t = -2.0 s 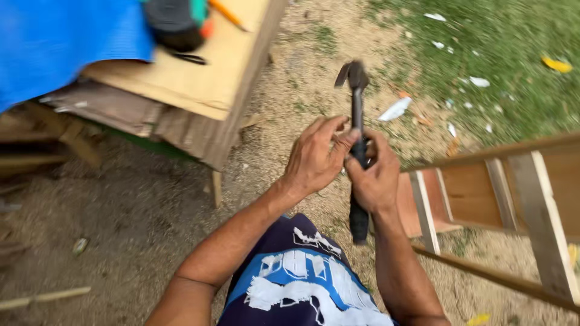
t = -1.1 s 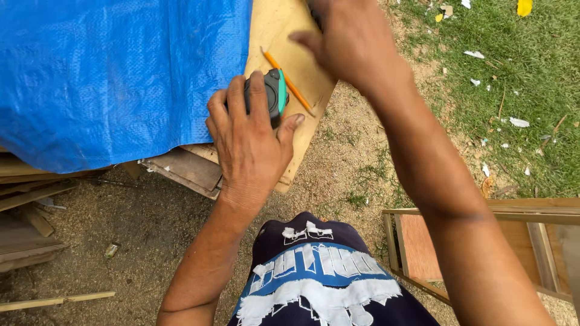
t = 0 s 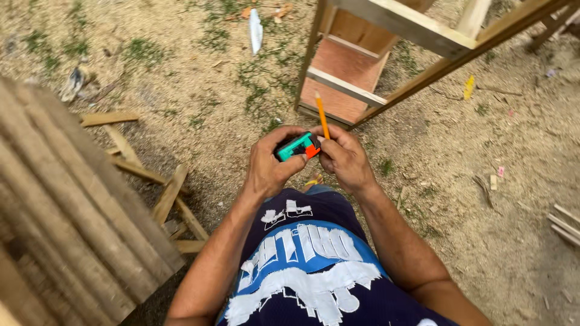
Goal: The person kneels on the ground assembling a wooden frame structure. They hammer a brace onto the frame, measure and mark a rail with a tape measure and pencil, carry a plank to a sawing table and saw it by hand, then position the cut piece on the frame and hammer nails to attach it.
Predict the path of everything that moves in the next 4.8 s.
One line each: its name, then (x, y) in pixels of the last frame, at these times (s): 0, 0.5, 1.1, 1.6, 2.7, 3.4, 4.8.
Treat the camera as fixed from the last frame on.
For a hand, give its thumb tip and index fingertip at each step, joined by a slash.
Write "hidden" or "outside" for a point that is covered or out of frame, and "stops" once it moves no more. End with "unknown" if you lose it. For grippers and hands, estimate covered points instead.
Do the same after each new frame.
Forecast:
black and teal tape measure: (297, 148) (382, 157) (308, 90) (300, 77) (292, 64) (293, 60) (293, 59)
orange pencil: (323, 118) (410, 155) (438, 141) (404, 120) (402, 106) (407, 106) (410, 109)
left hand: (300, 160)/(301, 136) (388, 173)/(375, 159) (315, 108)/(300, 99) (300, 88)/(294, 82) (296, 66)/(297, 63) (302, 62)/(301, 59) (304, 62)/(305, 57)
right hand: (320, 141)/(309, 135) (380, 171)/(382, 167) (413, 152)/(411, 153) (390, 126)/(393, 126) (397, 105)/(397, 105) (401, 104)/(402, 103) (407, 105)/(408, 107)

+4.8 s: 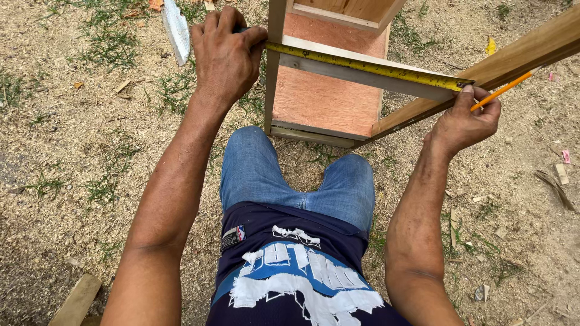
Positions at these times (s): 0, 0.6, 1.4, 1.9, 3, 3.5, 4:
orange pencil: (500, 92) (501, 96) (501, 90) (490, 101) (501, 91) (497, 83) (502, 77)
left hand: (261, 42)/(263, 32) (265, 44)/(263, 34) (259, 40)/(261, 36) (257, 41)/(261, 36) (247, 47)/(254, 43) stops
right hand: (470, 88)/(473, 90) (470, 89)/(472, 91) (469, 88)/(471, 89) (467, 101)/(460, 101) (471, 87)/(480, 85) (470, 89)/(481, 85) (475, 84)/(497, 80)

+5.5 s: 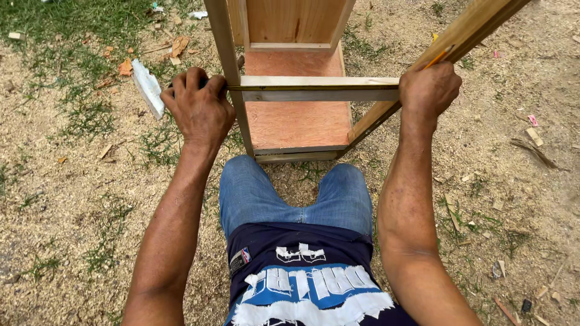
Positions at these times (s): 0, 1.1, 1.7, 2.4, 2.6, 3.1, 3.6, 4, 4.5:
black and teal tape measure: (201, 86) (203, 91) (223, 129) (276, 169) (298, 158) (317, 165) (326, 171) (328, 151) (338, 104)
orange pencil: (440, 57) (439, 93) (460, 129) (352, 138) (318, 150) (328, 152) (359, 109) (340, 106) (383, 115)
left hand: (220, 86)/(225, 84) (219, 93)/(224, 91) (233, 128)/(233, 122) (279, 146)/(283, 150) (290, 139)/(293, 144) (298, 150)/(307, 147) (317, 156)/(320, 157) (310, 131)/(318, 124) (307, 90)/(314, 80)
right hand: (416, 65)/(426, 70) (416, 93)/(420, 91) (446, 112)/(430, 112) (336, 145)/(339, 143) (295, 175)/(312, 147) (306, 177)/(322, 151) (332, 126)/(335, 129) (321, 120)/(325, 113) (359, 125)/(359, 123)

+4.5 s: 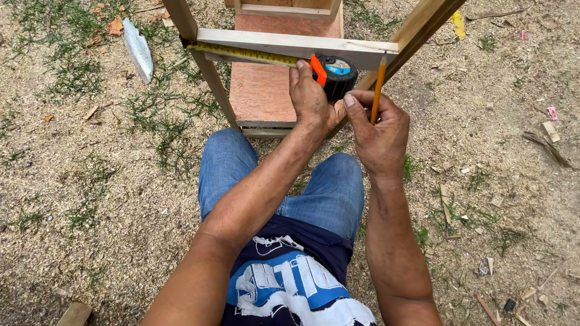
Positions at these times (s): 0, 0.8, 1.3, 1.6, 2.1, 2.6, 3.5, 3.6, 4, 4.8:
black and teal tape measure: (333, 75) (423, 72) (419, 64) (417, 64) (414, 65) (412, 75) (410, 75) (410, 75) (408, 75) (419, 87)
orange pencil: (378, 89) (469, 52) (435, 49) (427, 52) (423, 54) (420, 62) (414, 63) (413, 63) (412, 64) (438, 80)
left hand: (297, 56)/(308, 45) (402, 51)/(433, 50) (398, 51)/(423, 46) (404, 50)/(427, 49) (403, 54)/(427, 52) (401, 55)/(429, 49) (397, 57)/(417, 53) (396, 57)/(416, 55) (394, 59)/(417, 55) (403, 59)/(427, 74)
right hand: (349, 99)/(350, 97) (431, 50)/(438, 46) (411, 56)/(413, 49) (404, 57)/(406, 50) (403, 54)/(408, 46) (406, 57)/(413, 54) (401, 58)/(405, 54) (401, 59)/(406, 55) (400, 58)/(406, 56) (425, 68)/(433, 63)

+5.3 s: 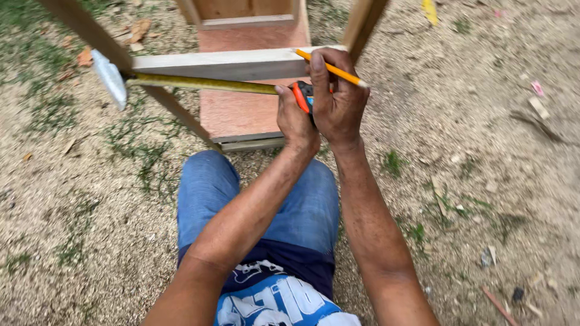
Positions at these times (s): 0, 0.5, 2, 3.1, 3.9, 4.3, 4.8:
black and teal tape measure: (305, 97) (264, 133) hidden hidden hidden hidden hidden
orange pencil: (331, 69) (224, 32) hidden hidden hidden hidden outside
left hand: (272, 79)/(296, 69) (228, 99)/(253, 103) unknown
right hand: (318, 59)/(316, 57) (209, 23)/(208, 31) unknown

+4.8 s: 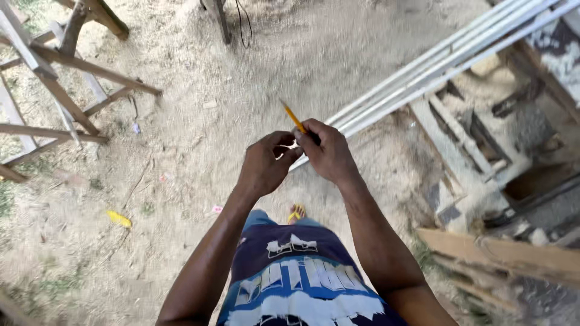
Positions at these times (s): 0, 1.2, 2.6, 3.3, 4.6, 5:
orange pencil: (294, 118) outside outside outside outside outside
left hand: (298, 152)/(291, 139) outside outside outside outside outside
right hand: (295, 133)/(299, 134) outside outside outside outside outside

